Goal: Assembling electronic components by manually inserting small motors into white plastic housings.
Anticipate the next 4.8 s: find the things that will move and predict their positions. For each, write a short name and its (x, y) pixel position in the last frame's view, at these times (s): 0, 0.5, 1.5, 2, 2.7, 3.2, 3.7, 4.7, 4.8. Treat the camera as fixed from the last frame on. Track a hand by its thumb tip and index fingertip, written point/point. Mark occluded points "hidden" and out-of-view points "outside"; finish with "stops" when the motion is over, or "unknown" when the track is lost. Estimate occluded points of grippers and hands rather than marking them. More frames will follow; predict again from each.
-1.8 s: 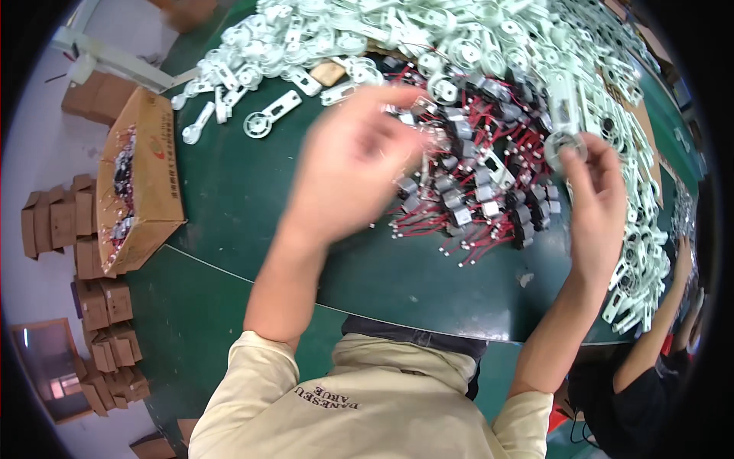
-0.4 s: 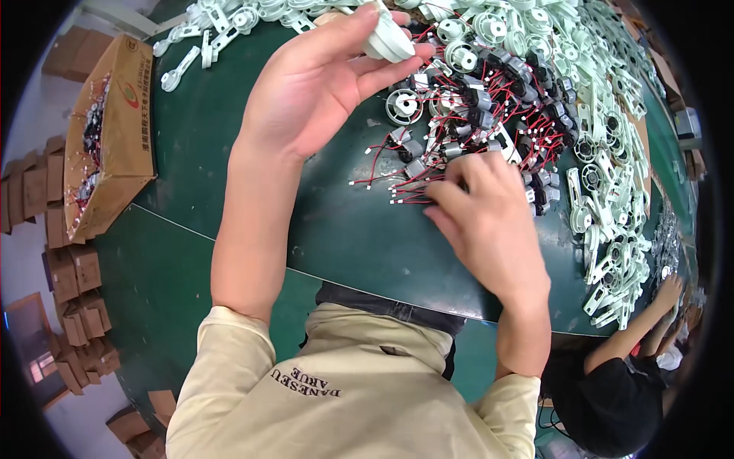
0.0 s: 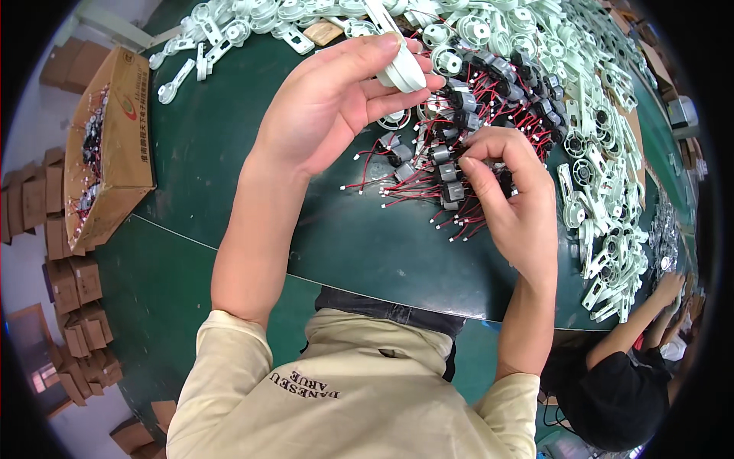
white plastic housing: (392, 46) (397, 48) (454, 83) (491, 106) (489, 108) (498, 112) (488, 113) (434, 69) (435, 66)
small motor with red and black wires: hidden hidden (526, 181) (530, 191) (528, 190) (531, 194) (530, 192) (507, 164) (503, 168)
left hand: (375, 37)/(417, 43) (377, 39)/(412, 44) (447, 97)/(464, 82) (481, 131)/(481, 98) (485, 141)/(483, 106) (485, 140)/(487, 111) (485, 145)/(487, 114) (443, 99)/(439, 68) (445, 97)/(439, 64)
right hand: (472, 165)/(481, 157) (462, 172)/(466, 168) (535, 132)/(518, 122) (500, 144)/(514, 145) (503, 145)/(515, 149) (502, 146)/(510, 146) (499, 150)/(503, 149) (501, 173)/(512, 144) (501, 180)/(509, 149)

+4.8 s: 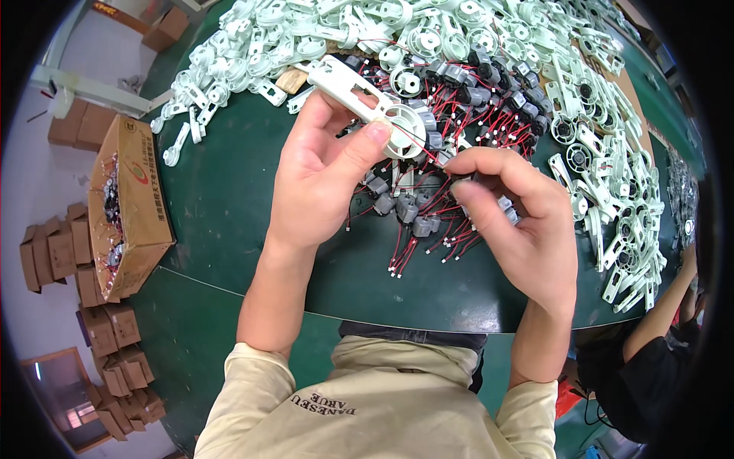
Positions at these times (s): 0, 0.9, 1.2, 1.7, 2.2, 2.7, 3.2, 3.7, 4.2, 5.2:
white plastic housing: (367, 103) (405, 110) (399, 103) (441, 115) (423, 124) (415, 123) (442, 121) (443, 117) (434, 129) hidden
small motor with red and black wires: (463, 184) (460, 181) (465, 164) (459, 154) (436, 158) (424, 163) (450, 157) (454, 156) (439, 168) hidden
left hand: (383, 131)/(375, 98) (403, 132)/(413, 114) (402, 132)/(400, 101) (436, 159)/(432, 135) (437, 178)/(436, 118) (425, 162)/(431, 125) (444, 172)/(443, 133) (443, 178)/(440, 136) (447, 185)/(420, 161) (214, 93)/(217, 103)
right hand: (465, 196)/(465, 163) (453, 199)/(461, 166) (460, 187)/(466, 148) (457, 169)/(463, 138) (459, 170)/(462, 143) (447, 179)/(452, 158) (458, 156)/(463, 135) (466, 162)/(467, 134) (441, 170)/(446, 149) (457, 199)/(461, 189)

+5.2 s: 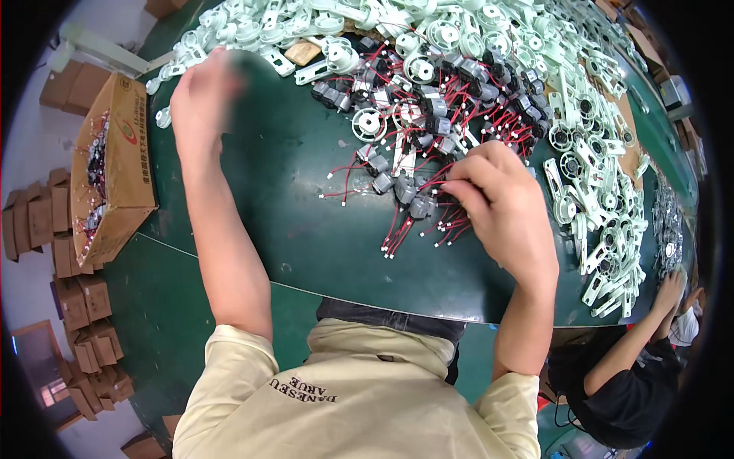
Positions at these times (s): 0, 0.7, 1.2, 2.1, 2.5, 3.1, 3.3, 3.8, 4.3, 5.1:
white plastic housing: hidden (454, 106) (448, 109) (441, 109) (403, 78) (452, 113) (463, 120) (438, 100) (437, 104) (482, 126)
small motor with red and black wires: hidden (506, 186) (506, 189) (499, 191) (476, 182) (473, 152) (468, 154) (446, 138) (442, 143) (479, 157)
left hand: (226, 52)/(225, 64) (453, 158)/(461, 108) (448, 152)/(446, 110) (440, 143)/(436, 110) (401, 100)/(402, 69) (447, 163)/(447, 120) (447, 161)/(450, 129) (446, 152)/(450, 111) (439, 145)/(444, 108) (459, 172)/(465, 131)
right hand: (460, 186)/(465, 177) (475, 153)/(483, 146) (471, 156)/(484, 159) (467, 162)/(478, 151) (466, 190)/(467, 163) (463, 168)/(477, 141) (461, 167)/(478, 142) (455, 169)/(465, 141) (460, 163)/(464, 137) (478, 147)/(482, 129)

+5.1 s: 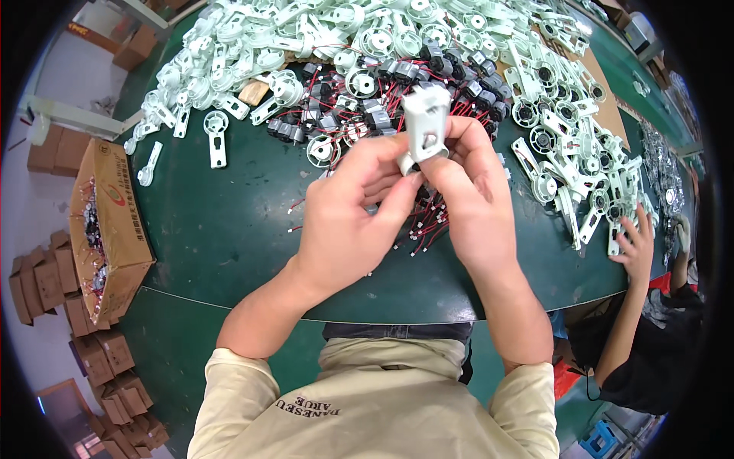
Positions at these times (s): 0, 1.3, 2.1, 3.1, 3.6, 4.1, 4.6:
white plastic housing: (425, 129) (530, 88) hidden hidden hidden hidden hidden
small motor with red and black wires: (429, 162) (549, 117) hidden hidden hidden hidden hidden
white plastic housing: (217, 138) (217, 138) (217, 138) (264, 144) (249, 132) (398, 138) (396, 145)
small motor with red and black wires: hidden hidden hidden (386, 219) (439, 174) hidden hidden
left hand: (412, 181)/(410, 139) (310, 120)/(316, 102) (199, 113)/(199, 106) (266, 146)/(265, 127) (275, 136)/(244, 112) (393, 196)/(381, 136) (369, 173)/(381, 151)
right hand: (424, 153)/(427, 132) (549, 130)/(547, 114) (510, 115)/(500, 114) (399, 233)/(381, 220) (445, 137)/(442, 134) (441, 163)/(430, 177) (434, 170)/(419, 162)

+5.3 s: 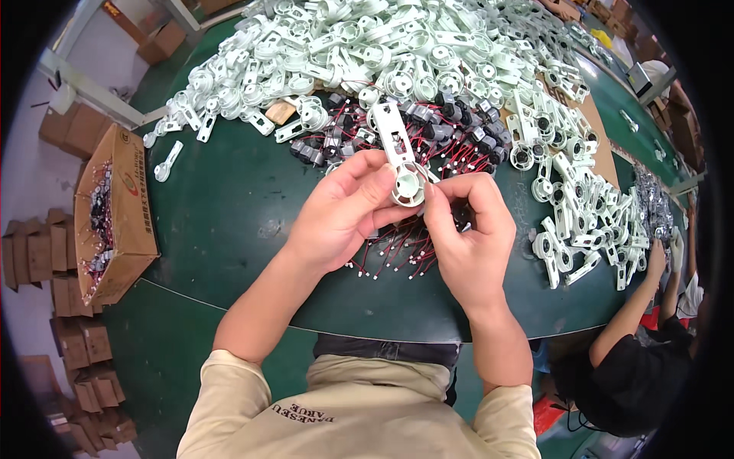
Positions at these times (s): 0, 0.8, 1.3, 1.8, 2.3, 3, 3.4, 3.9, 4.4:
white plastic housing: (397, 151) (397, 158) (400, 155) (407, 172) (407, 162) (351, 135) (353, 144) (403, 157) (377, 153)
small motor with red and black wires: (462, 215) (463, 217) (464, 211) (463, 225) (459, 216) (418, 189) (426, 194) (429, 196) (397, 167)
left hand: (384, 171)/(402, 163) (401, 181)/(405, 151) (408, 194)/(403, 157) (409, 201)/(415, 182) (408, 194)/(413, 176) (363, 154)/(361, 138) (367, 153)/(366, 136) (395, 172)/(393, 149) (367, 157)/(389, 151)
right hand: (432, 191)/(442, 190) (430, 194)/(434, 195) (429, 187)/(436, 181) (432, 203)/(440, 196) (432, 193)/(439, 188) (419, 204)/(425, 177) (424, 207)/(422, 179) (426, 212)/(433, 189) (556, 150)/(470, 121)

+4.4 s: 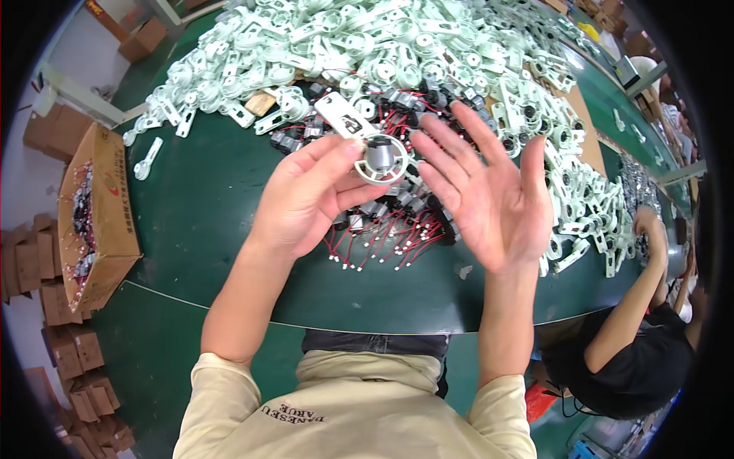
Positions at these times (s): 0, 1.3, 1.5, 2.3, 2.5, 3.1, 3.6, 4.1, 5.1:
white plastic housing: (360, 135) (390, 140) (410, 145) (411, 147) (411, 140) (423, 138) (406, 138) (440, 168) (423, 135)
small motor with red and black wires: (381, 155) (408, 166) (412, 167) (427, 168) (416, 167) (414, 170) (413, 172) (416, 171) (423, 170)
left hand: (350, 145)/(373, 139) (386, 174)/(388, 155) (400, 183)/(397, 171) (407, 180)/(409, 151) (402, 174)/(404, 152) (423, 171)/(430, 160) (405, 186)/(407, 160) (418, 200)/(418, 176) (408, 196)/(405, 156)
right hand: (546, 136)/(456, 107) (407, 177)/(415, 158) (421, 188)/(431, 168) (450, 173)/(443, 159) (437, 176)/(433, 157) (448, 183)/(446, 173) (423, 174)/(426, 159) (439, 178)/(434, 160) (425, 172)/(430, 151)

